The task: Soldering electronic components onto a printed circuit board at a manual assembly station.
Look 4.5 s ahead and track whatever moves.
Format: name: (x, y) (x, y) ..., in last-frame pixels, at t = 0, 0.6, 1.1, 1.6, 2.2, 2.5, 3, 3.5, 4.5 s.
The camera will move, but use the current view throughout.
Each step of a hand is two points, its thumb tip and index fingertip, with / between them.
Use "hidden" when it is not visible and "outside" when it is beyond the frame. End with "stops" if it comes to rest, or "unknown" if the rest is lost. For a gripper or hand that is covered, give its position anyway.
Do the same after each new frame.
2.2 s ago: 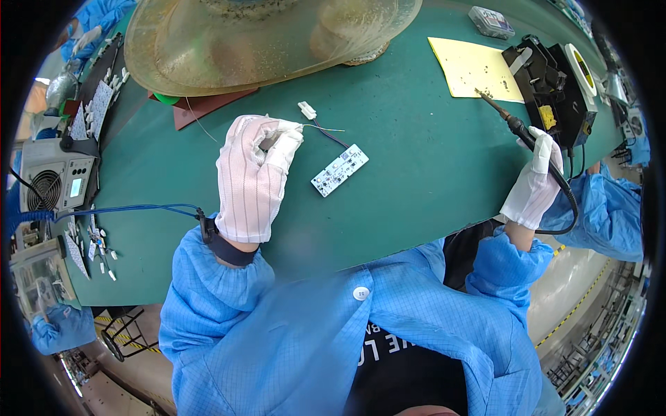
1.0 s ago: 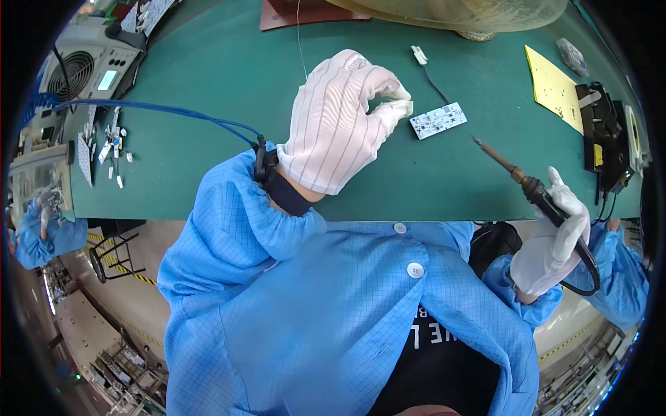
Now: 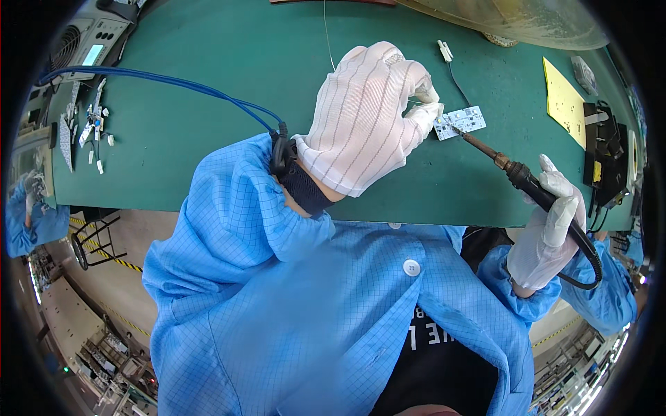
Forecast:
black-handled soldering iron: (520, 177) (520, 178) (518, 178) (518, 179) (530, 183) (531, 185) (551, 164) (560, 175) (553, 166)
small white circuit board with connector lead: (460, 123) (460, 123) (460, 123) (460, 123) (460, 123) (460, 123) (460, 123) (478, 157) (186, 26)
thin silver solder wire: (332, 61) (338, 63) (338, 62) (340, 63) (340, 63) (338, 62) (344, 77) stops
left hand: (421, 106)/(415, 92) (424, 108)/(421, 95) (423, 111)/(419, 98) (427, 112)/(424, 99) (428, 113)/(422, 100) (427, 110)/(420, 99) (422, 118)/(427, 69) (437, 165)/(453, 142) (107, 111)/(96, 118)
right hand: (569, 199)/(545, 176) (563, 202)/(545, 178) (565, 203)/(542, 179) (564, 203)/(542, 182) (575, 215)/(557, 182) (577, 217)/(560, 184) (577, 212)/(559, 177) (571, 215)/(564, 183) (570, 200)/(560, 171)

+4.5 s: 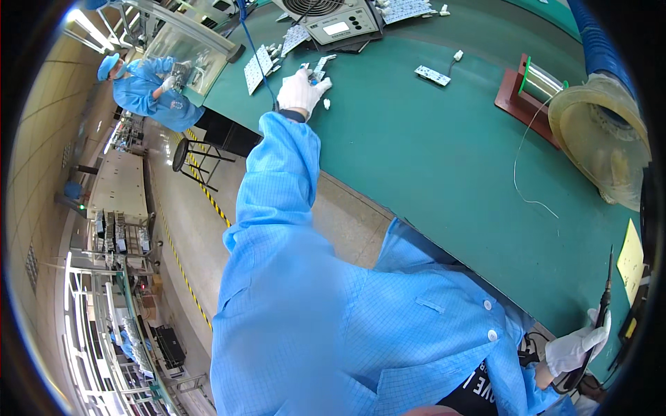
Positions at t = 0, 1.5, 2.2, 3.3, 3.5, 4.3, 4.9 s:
black-handled soldering iron: (605, 304) (601, 301) (599, 300) (591, 301) (592, 302) (586, 297) (594, 304)
small white circuit board with connector lead: hidden (551, 244) (558, 250) stops
thin silver solder wire: (517, 189) (517, 189) (517, 189) (541, 170) (539, 149) (537, 158) (537, 155)
left hand: (323, 78)/(306, 75) (515, 284)/(529, 257) (539, 254)/(559, 239) (550, 217)/(544, 216) (550, 201)/(545, 199) (556, 212)/(554, 207) (553, 209)/(551, 206)
right hand: (605, 332)/(607, 311) (598, 334)/(603, 312) (597, 332)/(599, 311) (590, 330)/(592, 311) (598, 334)/(595, 311) (606, 333)/(596, 301) (608, 344)/(603, 312)

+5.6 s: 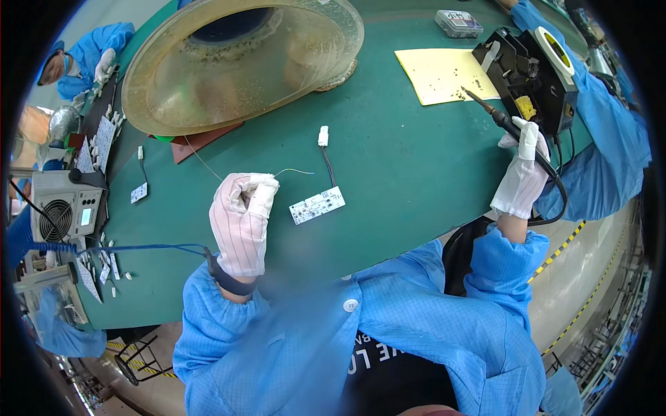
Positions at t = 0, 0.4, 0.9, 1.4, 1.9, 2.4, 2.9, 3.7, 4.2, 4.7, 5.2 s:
black-handled soldering iron: (504, 122) (500, 120) (507, 132) (416, 220) (400, 229) (390, 234) (387, 235) stops
thin silver solder wire: (215, 175) (215, 175) (208, 172) (227, 202) (221, 200) (224, 193) (229, 195) stops
left hand: (266, 186)/(267, 183) (268, 185)/(266, 182) (261, 182)/(260, 179) (292, 227)/(284, 220) (295, 201)/(276, 194) (299, 193)/(282, 189) (304, 197)/(286, 194) (308, 195)/(289, 191) stops
right hand: (529, 124)/(514, 118) (527, 124)/(512, 117) (538, 141)/(518, 131) (479, 249)/(441, 211) (453, 265)/(424, 220) (429, 278)/(411, 231) (422, 279)/(407, 232) (428, 268)/(410, 220) stops

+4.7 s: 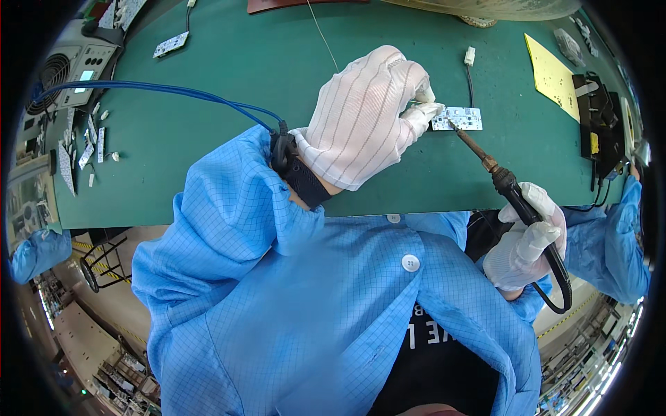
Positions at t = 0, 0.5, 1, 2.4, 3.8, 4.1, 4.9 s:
right hand: (549, 232)/(527, 183) (551, 234)/(526, 183) (556, 241)/(533, 185) (552, 229)/(527, 178) (556, 227)/(529, 177) (555, 227)/(529, 177) (571, 241)/(534, 181)

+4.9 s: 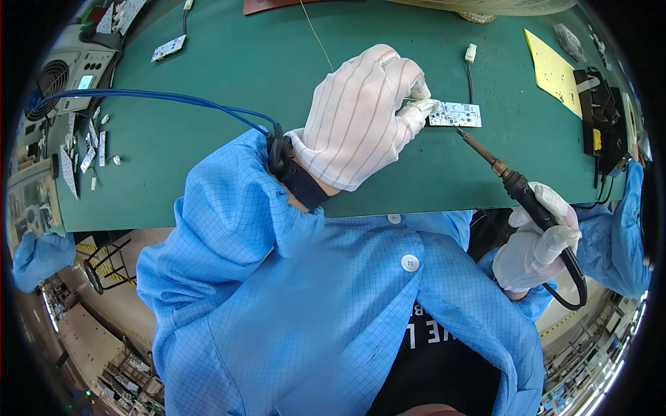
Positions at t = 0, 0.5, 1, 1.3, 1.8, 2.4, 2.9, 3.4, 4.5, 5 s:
black-handled soldering iron: (516, 185) (515, 182) (514, 177) (512, 175) (515, 176) (511, 172) (509, 172) (515, 178) (578, 146) hidden
left hand: (421, 106)/(412, 91) (421, 106)/(412, 92) (425, 107)/(412, 93) (422, 106)/(411, 93) (420, 103)/(407, 87) (420, 105)/(410, 91) (420, 106)/(409, 89) (423, 104)/(411, 91) (425, 101)/(410, 85) (419, 76)/(402, 74)
right hand: (574, 241)/(537, 179) (570, 236)/(537, 174) (573, 228)/(536, 172) (572, 224)/(537, 169) (573, 226)/(539, 166) (571, 220)/(534, 166) (570, 220)/(533, 166) (573, 231)/(537, 171) (617, 183)/(594, 145) unknown

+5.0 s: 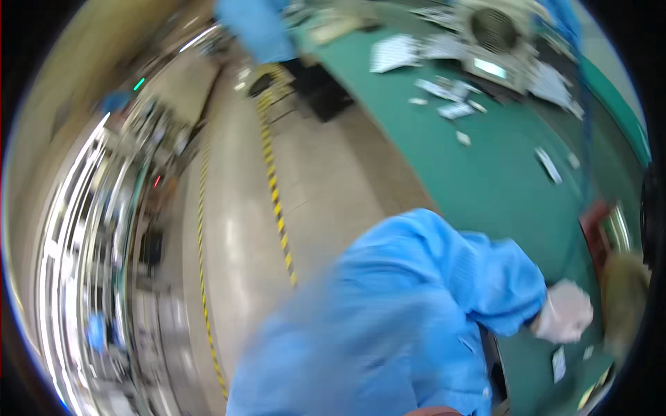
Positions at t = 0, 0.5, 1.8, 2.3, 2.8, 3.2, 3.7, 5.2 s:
left hand: (568, 336)/(565, 326) (586, 339)/(600, 323) (339, 351)/(334, 345) outside outside outside (405, 410)/(412, 406) outside

